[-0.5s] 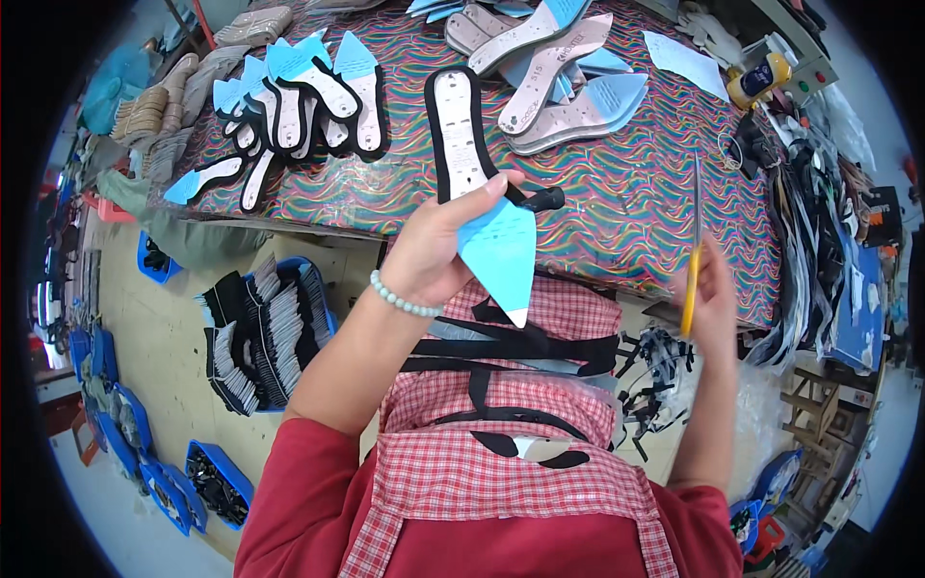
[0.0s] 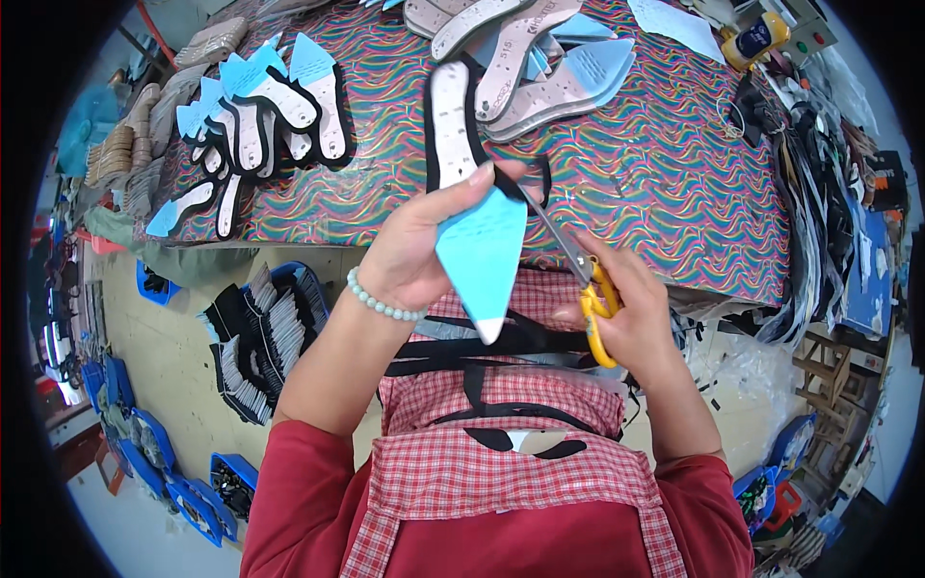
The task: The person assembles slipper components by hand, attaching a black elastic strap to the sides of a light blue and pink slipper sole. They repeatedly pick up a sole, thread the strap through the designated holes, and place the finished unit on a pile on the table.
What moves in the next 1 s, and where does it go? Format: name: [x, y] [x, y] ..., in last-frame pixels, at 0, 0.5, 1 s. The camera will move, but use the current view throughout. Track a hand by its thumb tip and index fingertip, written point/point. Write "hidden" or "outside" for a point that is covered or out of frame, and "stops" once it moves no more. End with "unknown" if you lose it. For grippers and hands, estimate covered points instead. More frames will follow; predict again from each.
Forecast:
blue and pink slipper sole with black edging: [465, 199] [522, 192] [536, 278]
yellow-handled scissors: [584, 277] [694, 185] [694, 185]
short black strap piece: [541, 176] [581, 141] [581, 141]
left hand: [479, 165]/[518, 169] [517, 209]/[532, 198] [517, 257]/[537, 209]
right hand: [564, 312]/[587, 232] [546, 264]/[554, 268] [538, 297]/[533, 235]

